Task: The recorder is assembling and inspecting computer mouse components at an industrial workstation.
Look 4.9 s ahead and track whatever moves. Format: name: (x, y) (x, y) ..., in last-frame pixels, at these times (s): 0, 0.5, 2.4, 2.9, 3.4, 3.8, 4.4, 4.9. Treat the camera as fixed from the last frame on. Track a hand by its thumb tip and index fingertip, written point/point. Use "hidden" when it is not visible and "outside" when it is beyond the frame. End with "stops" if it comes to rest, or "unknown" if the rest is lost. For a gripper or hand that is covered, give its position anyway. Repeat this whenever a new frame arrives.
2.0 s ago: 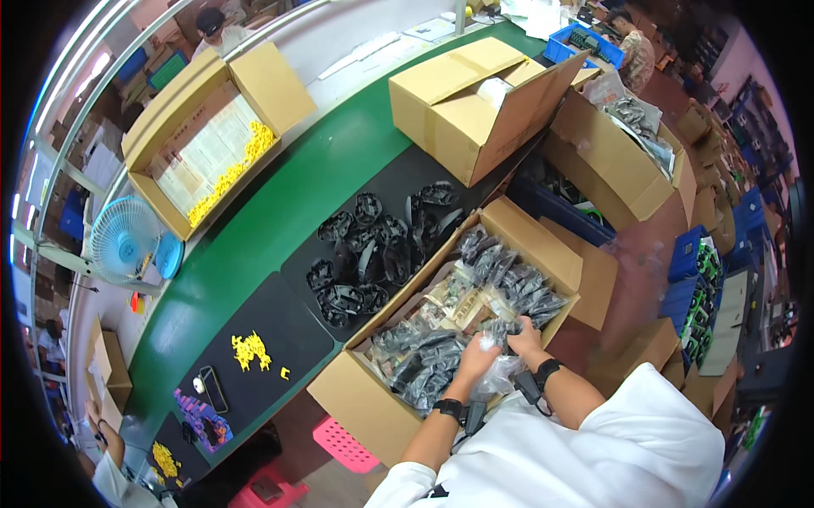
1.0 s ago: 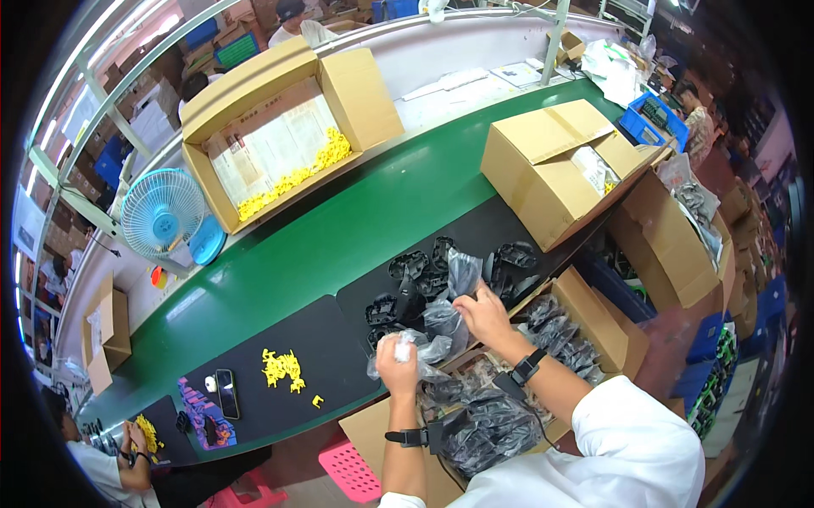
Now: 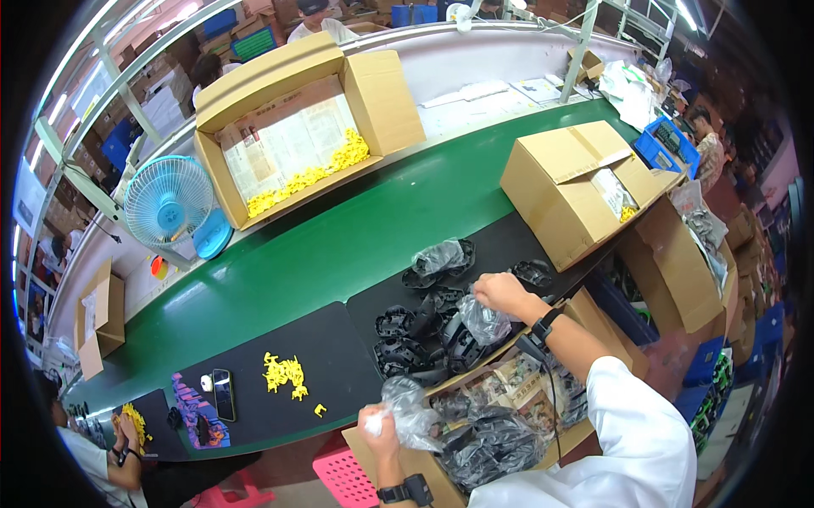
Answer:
wad of clear plastic bags: (401, 414) (425, 461) (471, 484) (448, 471) (474, 477) (490, 475) (475, 500) (481, 502)
bunch of bagged black mouse shells: (482, 317) (454, 280) hidden hidden hidden hidden hidden hidden
left hand: (390, 416)/(381, 414) (417, 448)/(409, 446) (484, 463)/(472, 449) (460, 442)/(458, 436) (490, 456)/(480, 444) (501, 461)/(493, 446) (478, 485)/(474, 473) (476, 489)/(474, 479)
right hand: (482, 292)/(479, 292) (454, 263)/(453, 247) (662, 423)/(650, 407) (612, 453)/(610, 450) outside (545, 493)/(542, 491) (577, 416)/(580, 371) (567, 400)/(564, 373)

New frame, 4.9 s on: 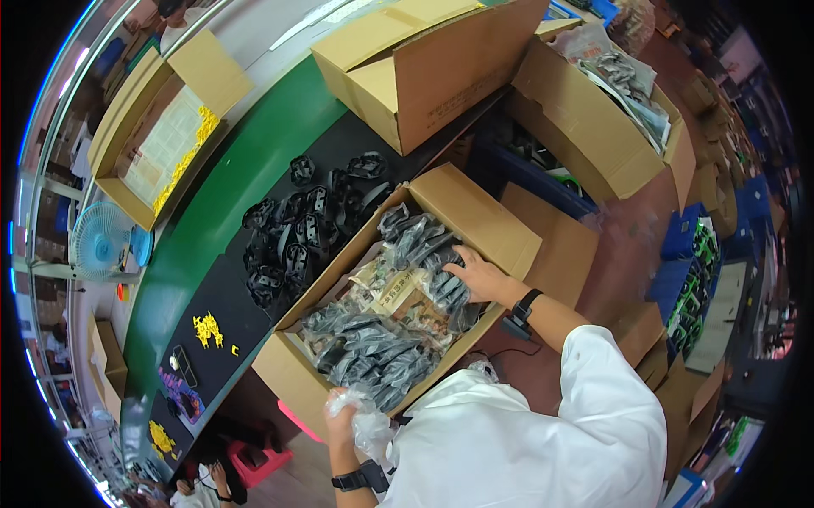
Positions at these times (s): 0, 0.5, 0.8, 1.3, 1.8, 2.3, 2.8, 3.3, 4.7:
wad of clear plastic bags: (362, 419) (361, 426) (354, 429) (327, 432) (311, 433) (311, 429) (308, 427) (310, 425) (315, 427)
bunch of bagged black mouse shells: (445, 273) (445, 287) (409, 262) (282, 268) (284, 262) (273, 261) (270, 243) (279, 204) (272, 242)
left hand: (354, 405)/(349, 394) (351, 415)/(344, 407) (343, 419)/(337, 413) (318, 423)/(312, 417) (301, 425)/(298, 419) (302, 423)/(297, 416) stops
right hand: (462, 296)/(443, 266) (461, 299)/(442, 260) (424, 272)/(400, 225) (296, 270)/(269, 245) (294, 262)/(280, 242) (272, 246)/(267, 241) (265, 210)/(266, 210) (266, 168)/(267, 175) (253, 229)/(256, 218)

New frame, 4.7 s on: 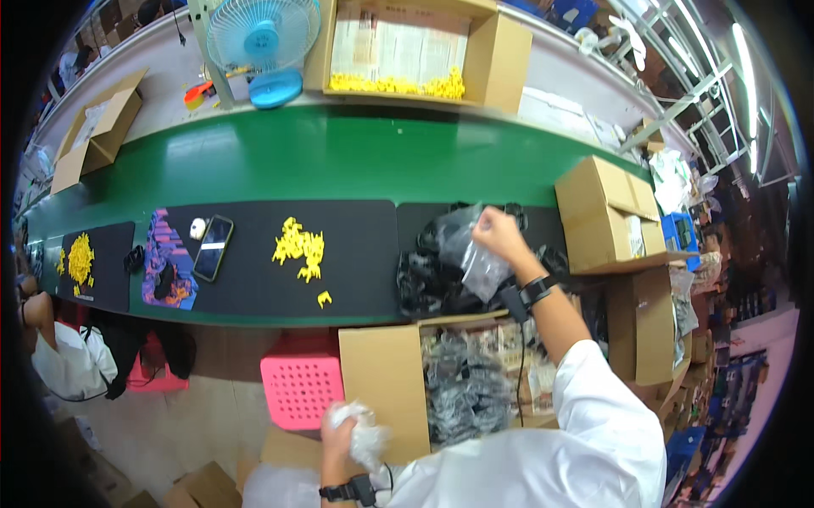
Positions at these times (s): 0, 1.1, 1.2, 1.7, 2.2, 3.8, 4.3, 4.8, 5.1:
wad of clear plastic bags: (360, 432) (486, 446) (490, 448) (461, 455) (456, 456) (435, 452) stops
bunch of bagged black mouse shells: hidden (573, 337) (573, 337) (573, 337) (560, 331) (609, 246) (589, 251) (571, 260) (561, 255)
left hand: (350, 419)/(350, 409) (491, 423)/(482, 401) (500, 426)/(493, 410) (470, 453)/(465, 446) (465, 451)/(461, 443) (441, 440)/(436, 434) (439, 442)/(434, 436) stops
right hand: (476, 229)/(481, 222) (501, 425)/(505, 418) (507, 428)/(507, 422) (548, 341)/(554, 317) (528, 342)/(537, 311) (600, 233)/(598, 226) (575, 239)/(573, 231) (555, 253)/(552, 251) (554, 261)/(555, 259)

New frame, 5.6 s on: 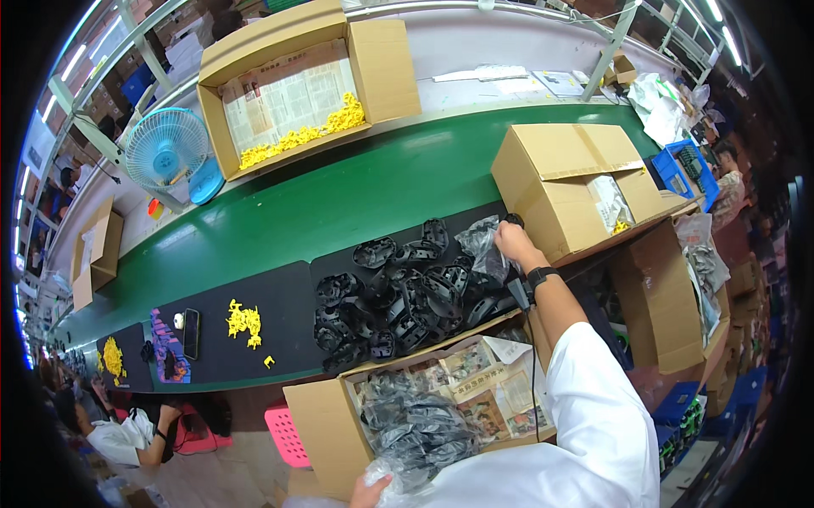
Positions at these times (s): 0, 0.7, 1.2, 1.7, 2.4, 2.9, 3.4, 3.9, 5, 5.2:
wad of clear plastic bags: (388, 484) (388, 483) (417, 477) (413, 501) outside (382, 489) (356, 487) (340, 479) stops
bunch of bagged black mouse shells: (420, 425) (420, 425) (420, 425) (420, 425) (408, 409) (440, 387) (385, 318) (383, 317) (379, 328) (379, 317)
left hand: (387, 478)/(388, 470) (390, 477)/(387, 471) (407, 481)/(415, 443) (421, 492)/(425, 482) outside/(413, 495) (387, 491)/(382, 478) (357, 487)/(350, 474) (342, 480)/(338, 466) stops
right hand: (495, 233)/(499, 230) (489, 232)/(502, 234) (435, 480)/(426, 472) (447, 504)/(427, 485) (440, 424)/(420, 395) (450, 390)/(443, 354) (400, 320)/(385, 281) (408, 293)/(406, 283) (401, 305)/(415, 296) (405, 292)/(421, 288)

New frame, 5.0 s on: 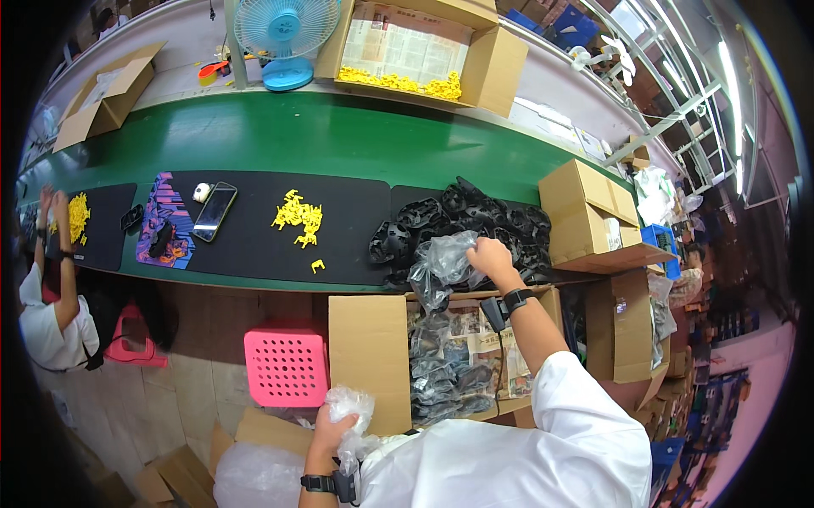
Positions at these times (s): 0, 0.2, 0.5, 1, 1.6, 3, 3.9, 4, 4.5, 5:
wad of clear plastic bags: (351, 415) (351, 417) (352, 413) (350, 415) (354, 411) (348, 408) (407, 408) (407, 409) (380, 419) (388, 443)
bunch of bagged black mouse shells: (445, 263) (454, 252) (496, 243) (443, 263) (485, 248) (452, 307) hidden hidden hidden hidden
left hand: (355, 417)/(350, 402) (355, 416)/(348, 402) (357, 412)/(350, 398) (354, 414)/(346, 400) (359, 410)/(353, 395) (351, 408)/(344, 391) (401, 399)/(406, 382) (406, 399)/(411, 381) (378, 415)/(379, 402) (398, 446)/(399, 443)
right hand: (471, 249)/(479, 247) (485, 237)/(492, 240) (517, 231)/(515, 230) (459, 242)/(463, 237) (501, 228)/(505, 229) (457, 304)/(464, 293) (423, 379)/(415, 363) (424, 377)/(413, 362) (446, 334)/(446, 321) (436, 328)/(447, 310)

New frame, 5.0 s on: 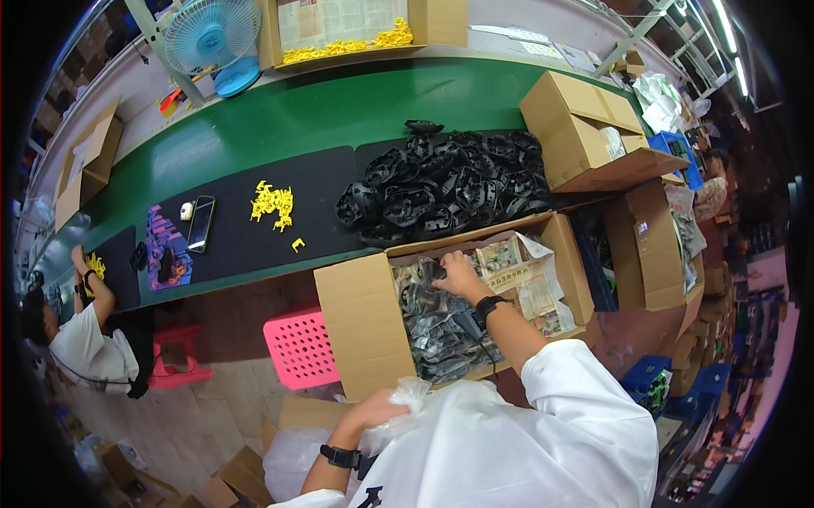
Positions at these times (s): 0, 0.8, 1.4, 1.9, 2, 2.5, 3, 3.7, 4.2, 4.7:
wad of clear plastic bags: (398, 409) (398, 402) (385, 395) (384, 372) (382, 369) (402, 347) (397, 405) (408, 412) (406, 408) (402, 406)
bunch of bagged black mouse shells: (422, 282) (426, 305) (468, 182) (479, 172) (466, 166) (428, 303) hidden hidden hidden hidden
bunch of bagged black mouse shells: (441, 340) (441, 340) (441, 340) (441, 340) (441, 340) (441, 340) (441, 340) (436, 344) (432, 334) (493, 207)
left hand: (407, 411)/(410, 407) (405, 409)/(406, 402) (388, 393)/(392, 380) (389, 364)/(390, 351) (384, 362)/(385, 348) (403, 348)/(404, 324) (399, 407)/(405, 394) (410, 412)/(412, 398) (410, 409)/(408, 394) (410, 407)/(406, 393)
right hand: (437, 281)/(445, 260) (426, 302)/(434, 286) (482, 189)/(493, 173) (499, 151)/(498, 150) (490, 146)/(493, 145) (438, 289)/(432, 283) (465, 336)/(452, 323) (431, 333)/(419, 302) (435, 338)/(422, 300) (497, 214)/(512, 175)

